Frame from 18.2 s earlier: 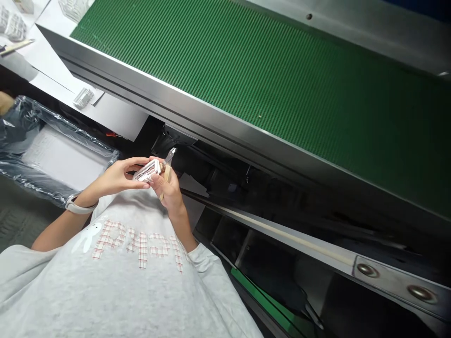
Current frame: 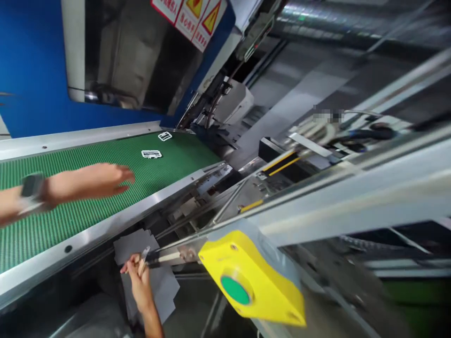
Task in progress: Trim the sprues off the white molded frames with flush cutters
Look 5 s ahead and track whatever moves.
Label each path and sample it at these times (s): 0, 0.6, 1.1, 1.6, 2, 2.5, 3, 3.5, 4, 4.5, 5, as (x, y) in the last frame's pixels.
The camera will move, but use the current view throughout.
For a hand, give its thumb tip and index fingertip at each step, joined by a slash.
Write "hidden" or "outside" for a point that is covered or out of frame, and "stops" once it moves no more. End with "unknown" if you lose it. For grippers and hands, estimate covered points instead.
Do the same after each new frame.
flush cutters with tan handles: (142, 262) (155, 236) (156, 237) (155, 229) (150, 230) (151, 234) (154, 231) outside outside outside outside
pair of white molded frames: (151, 154) (152, 157) (161, 138) (155, 143) (151, 143) (157, 144) (143, 176) outside hidden hidden hidden
left hand: (121, 193)/(123, 183) (162, 154)/(157, 153) (169, 140)/(164, 136) (150, 150)/(148, 144) (149, 146)/(151, 140) (160, 149)/(161, 144) (132, 188)/(141, 177) outside outside unknown
right hand: (131, 259)/(128, 264) (139, 233)/(136, 236) (139, 236)/(135, 239) (140, 228)/(135, 233) (137, 227)/(132, 231) (139, 232)/(133, 234) (134, 230)/(129, 233) outside unknown

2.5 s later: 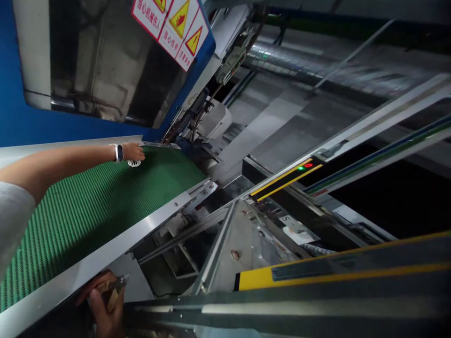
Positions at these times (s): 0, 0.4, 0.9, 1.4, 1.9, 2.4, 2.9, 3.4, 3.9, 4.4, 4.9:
pair of white molded frames: (135, 161) (97, 219) hidden hidden hidden hidden hidden hidden hidden hidden hidden
left hand: (138, 164)/(141, 159) (88, 227)/(104, 210) unknown
right hand: (95, 291)/(90, 289) (84, 296)/(77, 300) unknown

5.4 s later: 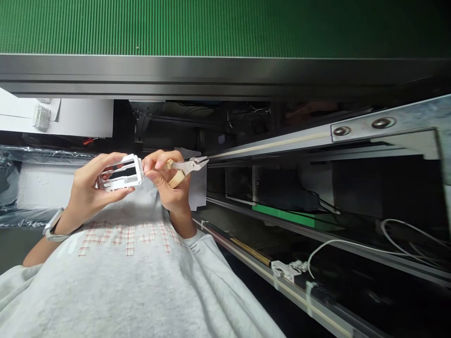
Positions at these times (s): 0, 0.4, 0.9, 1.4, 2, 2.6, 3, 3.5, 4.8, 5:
flush cutters with tan handles: (184, 168) (157, 175) (159, 178) (158, 183) (160, 186) (160, 186) (158, 186) (156, 188) (166, 178) (165, 179)
pair of white molded frames: (121, 174) (121, 174) (122, 179) (123, 180) (128, 182) (129, 181) (127, 181) (124, 184) (124, 196) (129, 197)
left hand: (134, 184)/(128, 162) (131, 191)/(127, 162) (132, 195)/(128, 165) (133, 199)/(130, 161) (137, 203)/(135, 164) (138, 204)/(136, 164) (136, 202)/(135, 165) (133, 207)/(133, 168) (135, 210)/(135, 170) (144, 215)/(145, 172)
right hand: (144, 171)/(155, 168) (145, 194)/(143, 160) (153, 198)/(148, 166) (158, 197)/(153, 170) (160, 195)/(160, 174) (161, 195)/(162, 175) (158, 194)/(160, 175) (154, 198)/(155, 179) (161, 183)/(165, 170) (160, 184)/(164, 169)

